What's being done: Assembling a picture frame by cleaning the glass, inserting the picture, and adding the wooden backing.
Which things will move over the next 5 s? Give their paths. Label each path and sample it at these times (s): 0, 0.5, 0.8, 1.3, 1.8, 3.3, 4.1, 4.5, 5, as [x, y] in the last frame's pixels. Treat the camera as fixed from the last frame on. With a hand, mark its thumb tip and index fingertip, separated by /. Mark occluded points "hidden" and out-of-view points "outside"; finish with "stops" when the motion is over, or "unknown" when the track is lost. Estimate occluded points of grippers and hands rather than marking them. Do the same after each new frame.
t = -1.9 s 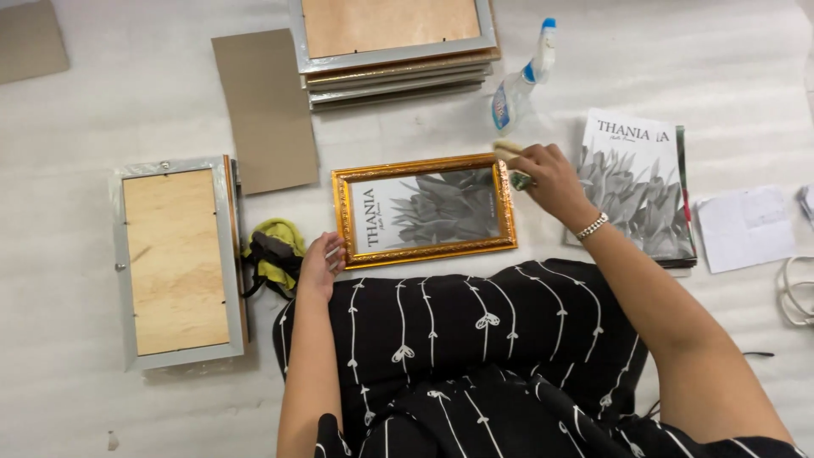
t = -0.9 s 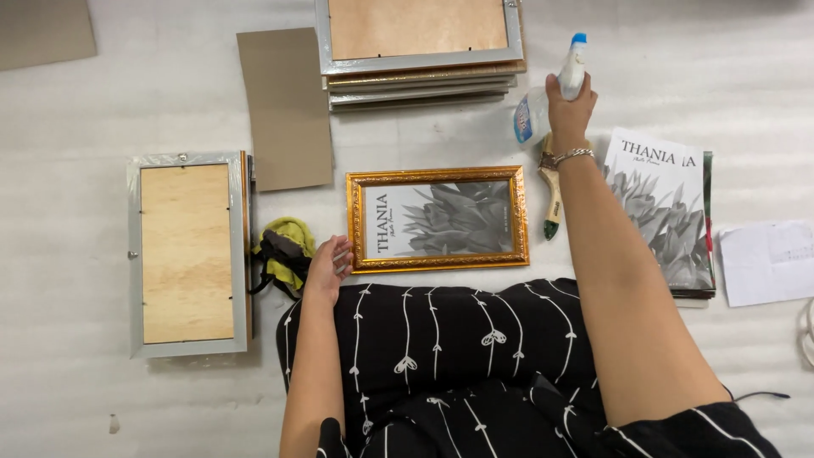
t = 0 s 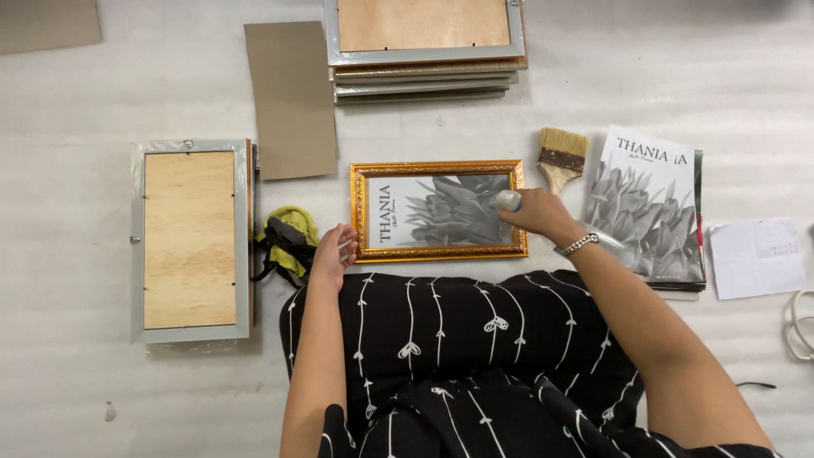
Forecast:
clear spray bottle with blue nozzle: [549, 219] [453, 224] [517, 219] [546, 111] [529, 93] stops
black and yellow cleaning cloth: [286, 243] [286, 243] [286, 243] [286, 243] [286, 243] [355, 230] [385, 220] [381, 223] [384, 203]
left hand: [340, 224]/[349, 227] [340, 226]/[350, 228] [341, 225]/[350, 227] [341, 223]/[350, 226] [353, 226]/[361, 226] [361, 235]/[349, 221] [298, 198]/[314, 205] [277, 204]/[294, 202] [293, 203]/[257, 194]
right hand: [496, 217]/[515, 209] [417, 217]/[427, 203] [465, 219]/[483, 204] [544, 93]/[583, 78] [525, 135]/[535, 130] [339, 212]/[341, 201] [471, 188]/[460, 193] [490, 163]/[441, 176] [475, 163]/[509, 135]

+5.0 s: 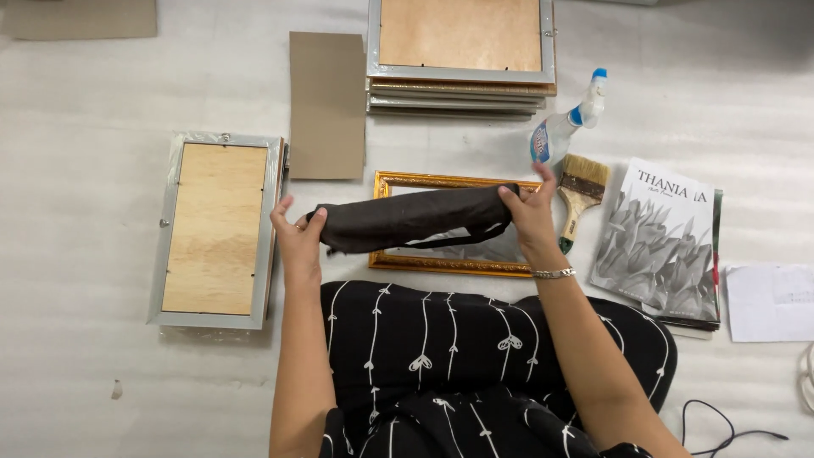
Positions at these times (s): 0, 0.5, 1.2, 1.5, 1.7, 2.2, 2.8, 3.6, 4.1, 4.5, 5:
black and yellow cleaning cloth: [410, 219] [424, 231] [442, 215] [455, 247] [449, 242] [428, 258] [406, 260] [394, 252] [402, 191] [431, 233] [443, 243]
left hand: [321, 211]/[287, 199] [347, 231]/[341, 226] [442, 236]/[460, 236] [432, 256]/[429, 227] [430, 253]/[429, 241] [422, 253]/[426, 238] [400, 253]/[393, 234] [363, 218]/[351, 210] [368, 217]/[352, 210] [366, 217]/[350, 209] [376, 215]/[349, 206]
right hand: [503, 189]/[538, 164] [510, 233]/[510, 218] [444, 226]/[461, 202] [490, 223]/[484, 213] [487, 224]/[485, 214] [443, 278]/[433, 244] [419, 260]/[410, 251] [413, 267]/[387, 255] [415, 209]/[398, 180] [440, 243]/[420, 232] [466, 256]/[437, 244]

